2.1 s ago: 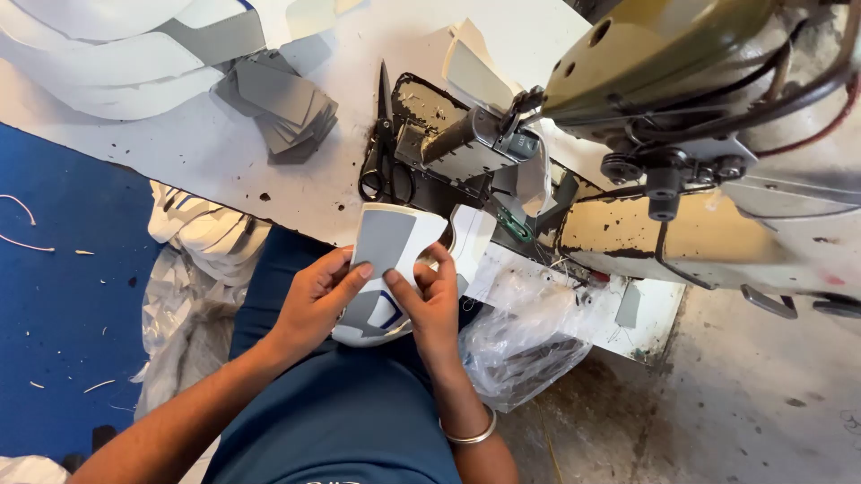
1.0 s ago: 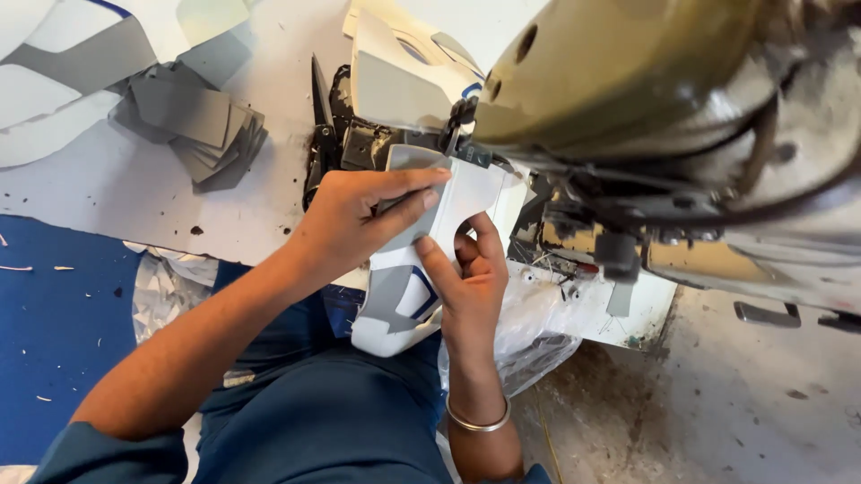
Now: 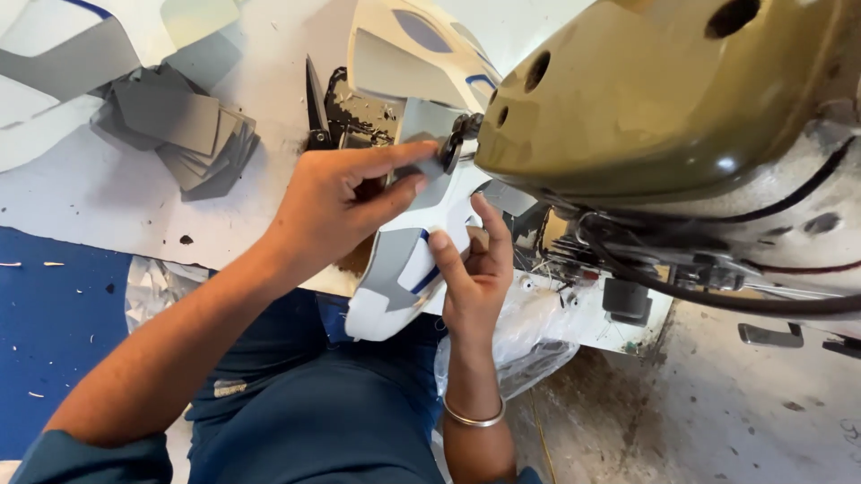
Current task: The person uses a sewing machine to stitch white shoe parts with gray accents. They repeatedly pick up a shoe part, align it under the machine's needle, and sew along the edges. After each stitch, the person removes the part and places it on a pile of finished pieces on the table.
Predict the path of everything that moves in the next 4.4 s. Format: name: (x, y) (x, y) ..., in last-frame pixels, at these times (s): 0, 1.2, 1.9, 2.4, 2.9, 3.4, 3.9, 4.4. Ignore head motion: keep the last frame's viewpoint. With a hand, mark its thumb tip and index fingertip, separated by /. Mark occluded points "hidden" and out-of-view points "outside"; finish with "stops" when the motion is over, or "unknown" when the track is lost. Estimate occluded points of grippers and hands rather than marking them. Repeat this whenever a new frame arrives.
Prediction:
black scissors: (318, 118) (318, 118) (336, 190) (356, 179) (327, 174) stops
white and gray shoe upper: (417, 56) (417, 56) outside outside hidden hidden hidden hidden
white and gray shoe upper: (417, 222) (454, 115) (433, 114) stops
small gray patch: hidden hidden hidden hidden hidden (129, 156) (347, 302) (424, 305)
left hand: (418, 189)/(433, 145) (453, 138)/(444, 71) (401, 20)/outside (268, 10)/outside outside (169, 206)/(175, 198) unknown
right hand: (439, 240)/(474, 201) (603, 167)/(580, 137) (332, 237)/(354, 228) (321, 187)/(318, 198) (296, 219)/(335, 209) (282, 285)/(300, 259) (337, 311)/(337, 303) (426, 319)/(414, 316)

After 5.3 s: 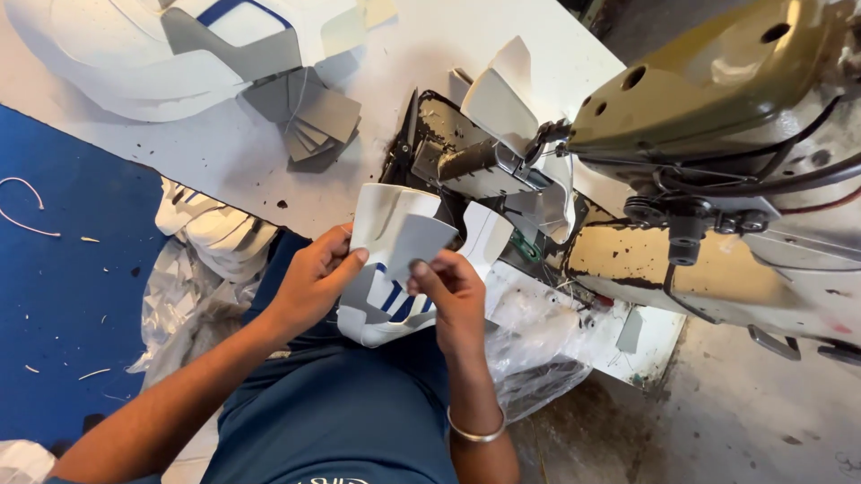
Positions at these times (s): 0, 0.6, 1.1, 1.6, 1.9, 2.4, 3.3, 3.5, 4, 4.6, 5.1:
black scissors: (401, 148) (401, 148) (401, 148) (401, 148) (401, 148) (401, 148) (401, 148) (401, 148) (401, 148) (420, 185) (462, 119)
white and gray shoe upper: (511, 121) (511, 121) (511, 121) (511, 121) (511, 121) (511, 121) (511, 121) (511, 121) (511, 121) (491, 39) outside
white and gray shoe upper: (397, 269) (410, 266) (424, 282) (494, 261) (505, 221) (502, 205) (526, 187) (534, 153) (517, 124) (530, 122) (530, 122)
small gray patch: (420, 247) (389, 231) (405, 259) (491, 226) (511, 175) (512, 154) (524, 125) (514, 124) (500, 114) hidden hidden
left hand: (362, 253)/(373, 232) (373, 255)/(385, 242) (409, 265)/(406, 222) (496, 237)/(519, 210) (517, 183)/(537, 161) (507, 180)/(524, 154) (534, 146)/(556, 109) (530, 159)/(544, 110) (539, 133)/(539, 85) (513, 36)/(498, 12) (484, 33)/(478, 18)
right hand: (422, 267)/(425, 256) (390, 252)/(409, 241) (413, 293)/(428, 287) (489, 264)/(501, 246) (508, 216)/(519, 196) (512, 200)/(541, 193) (548, 189)/(559, 173) (563, 180)/(579, 168) (570, 187)/(591, 166) (416, 214)/(437, 208) (418, 165)/(419, 168)

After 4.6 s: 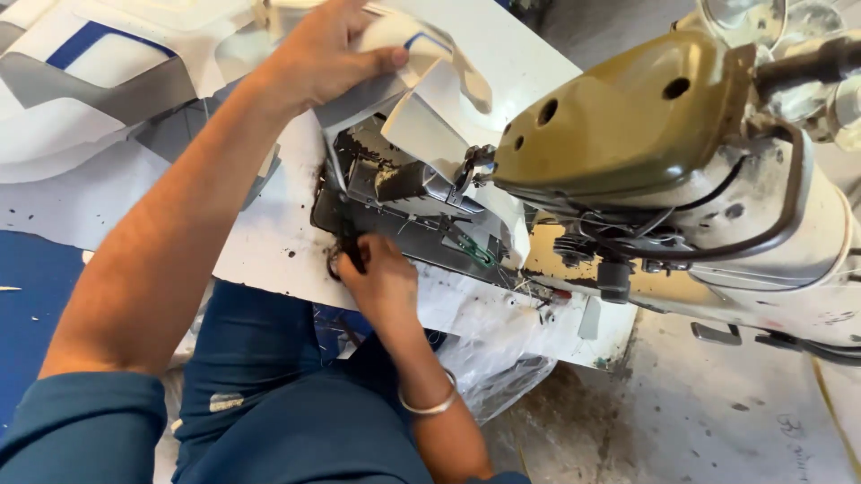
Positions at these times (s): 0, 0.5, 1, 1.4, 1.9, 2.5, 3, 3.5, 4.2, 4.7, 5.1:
black scissors: (342, 222) (372, 159) (338, 198) (320, 200) (333, 192) stops
white and gray shoe upper: (390, 60) (227, 26) hidden hidden hidden hidden hidden hidden hidden hidden hidden
white and gray shoe upper: hidden hidden hidden hidden hidden (73, 207) (353, 321) (330, 337) (350, 340) (395, 368) (432, 306)
small gray patch: hidden hidden hidden hidden (349, 288) (413, 310) (444, 294) (328, 286) (334, 299) (378, 331) (423, 260)
left hand: (405, 64)/(388, 35) (355, 83)/(339, 72) (337, 55)/(330, 5) (230, 163)/(241, 155) (143, 99)/(75, 60) (97, 231)/(16, 146) (295, 294)/(295, 268) (295, 311)/(316, 293) (314, 328)/(328, 308) (386, 352)/(401, 325) (436, 280)/(451, 251)
right hand: (340, 256)/(362, 245) (329, 210)/(332, 211) (326, 230)/(350, 227) (315, 262)/(333, 247) (349, 307)/(355, 298) (420, 323)/(419, 318) (447, 313)/(449, 306) (341, 308)/(342, 290) (349, 328)/(358, 304) (391, 362)/(412, 328) (432, 302)/(457, 275)

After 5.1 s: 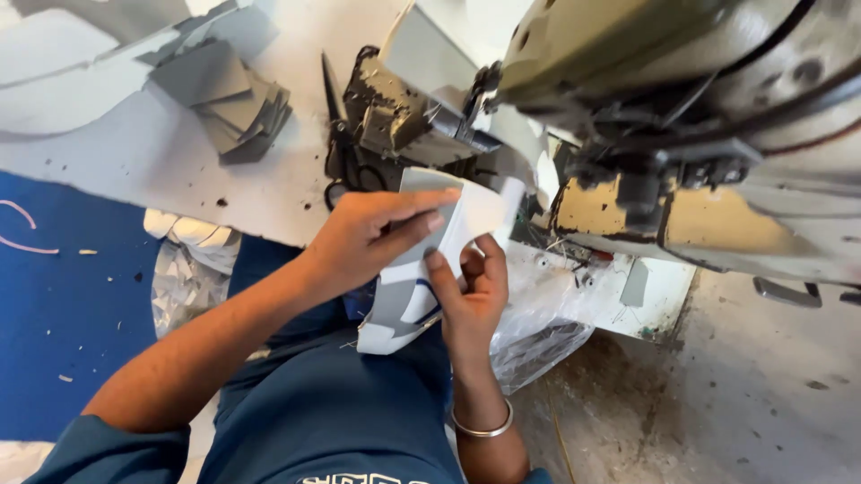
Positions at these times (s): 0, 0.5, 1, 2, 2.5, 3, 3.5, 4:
black scissors: (340, 141) (340, 141) (340, 141) (340, 141) (340, 141) (348, 162) (379, 88) (338, 136)
white and gray shoe upper: (451, 74) (451, 74) (451, 74) (451, 74) (451, 74) (384, 7) outside hidden
white and gray shoe upper: (428, 255) (427, 207) (434, 181) (470, 119) (445, 90) (452, 76) stops
small gray patch: (424, 208) (430, 149) (435, 125) (434, 91) (424, 77) hidden hidden hidden
left hand: (434, 228)/(451, 194) (443, 163)/(458, 139) (434, 160)/(449, 117) (457, 133)/(463, 73) (453, 107)/(450, 51) outside outside outside
right hand: (436, 259)/(466, 231) (441, 203)/(467, 172) (444, 204)/(488, 170) (503, 143)/(527, 114) (521, 162)/(542, 147) (342, 203)/(360, 201) (342, 151)/(348, 159) (335, 181)/(357, 185)

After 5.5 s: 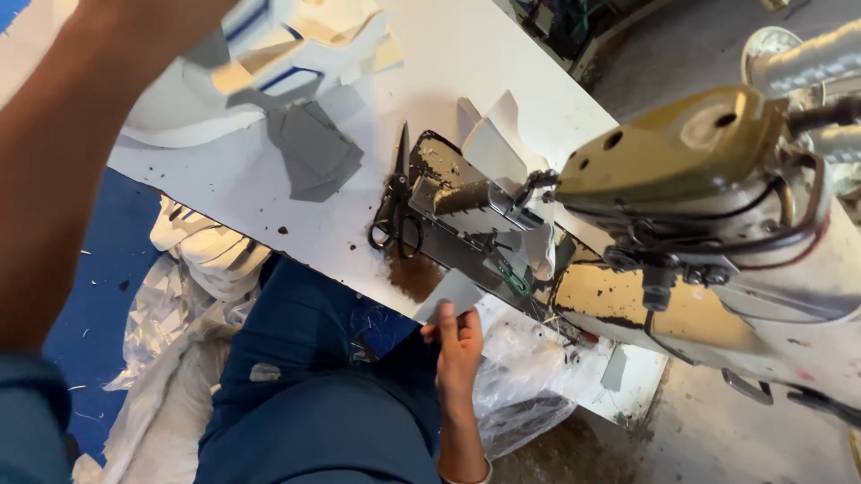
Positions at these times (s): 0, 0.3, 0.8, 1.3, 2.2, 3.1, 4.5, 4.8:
white and gray shoe upper: (235, 34) (351, 246) (386, 300) (391, 304) (437, 319) (489, 254) (518, 226) (523, 192)
small gray patch: (448, 298) (518, 318) (429, 289) (388, 257) (419, 297) (492, 215) (507, 175) (500, 172)
left hand: (271, 6)/outside (302, 244)/(303, 212) (354, 276)/(366, 264) (358, 286)/(378, 268) (422, 304)/(437, 275) (501, 221)/(516, 205) (520, 199)/(539, 167) (516, 203)/(526, 159)
right hand: (449, 308)/(445, 303) (517, 329)/(514, 319) (433, 312)/(433, 300) (391, 283)/(399, 262) (420, 331)/(444, 336) (491, 253)/(504, 240) (532, 234)/(542, 230) (551, 217)/(572, 199)

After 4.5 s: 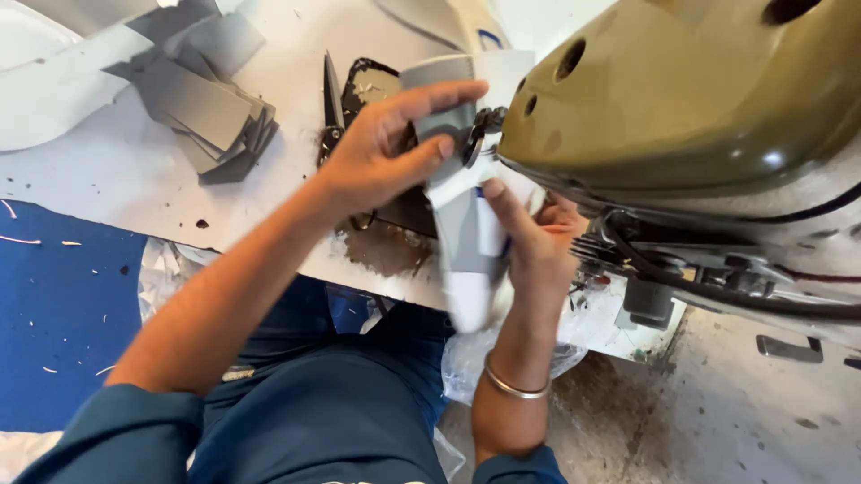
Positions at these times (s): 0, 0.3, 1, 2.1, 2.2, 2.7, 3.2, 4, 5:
black scissors: (331, 128) (331, 128) (331, 154) (337, 137) stops
white and gray shoe upper: (444, 24) (444, 24) outside hidden hidden hidden hidden hidden hidden
white and gray shoe upper: (468, 188) (467, 136) (439, 82) stops
white and gray shoe upper: hidden hidden hidden hidden hidden hidden hidden outside (328, 329)
small gray patch: hidden hidden hidden hidden hidden (207, 95) (323, 270) (435, 295) (338, 279)
left hand: (456, 154)/(481, 95) (454, 159)/(456, 88) outside outside outside (201, 126)/(195, 78) (293, 271)/(288, 256) outside (278, 303)/(298, 271)
right hand: (494, 191)/(513, 178) (517, 164)/(548, 129) (316, 195)/(350, 178) (322, 209)/(342, 193) (315, 225)/(331, 210) outside (306, 305)/(343, 252) (442, 304)/(433, 292) (362, 306)/(364, 285)

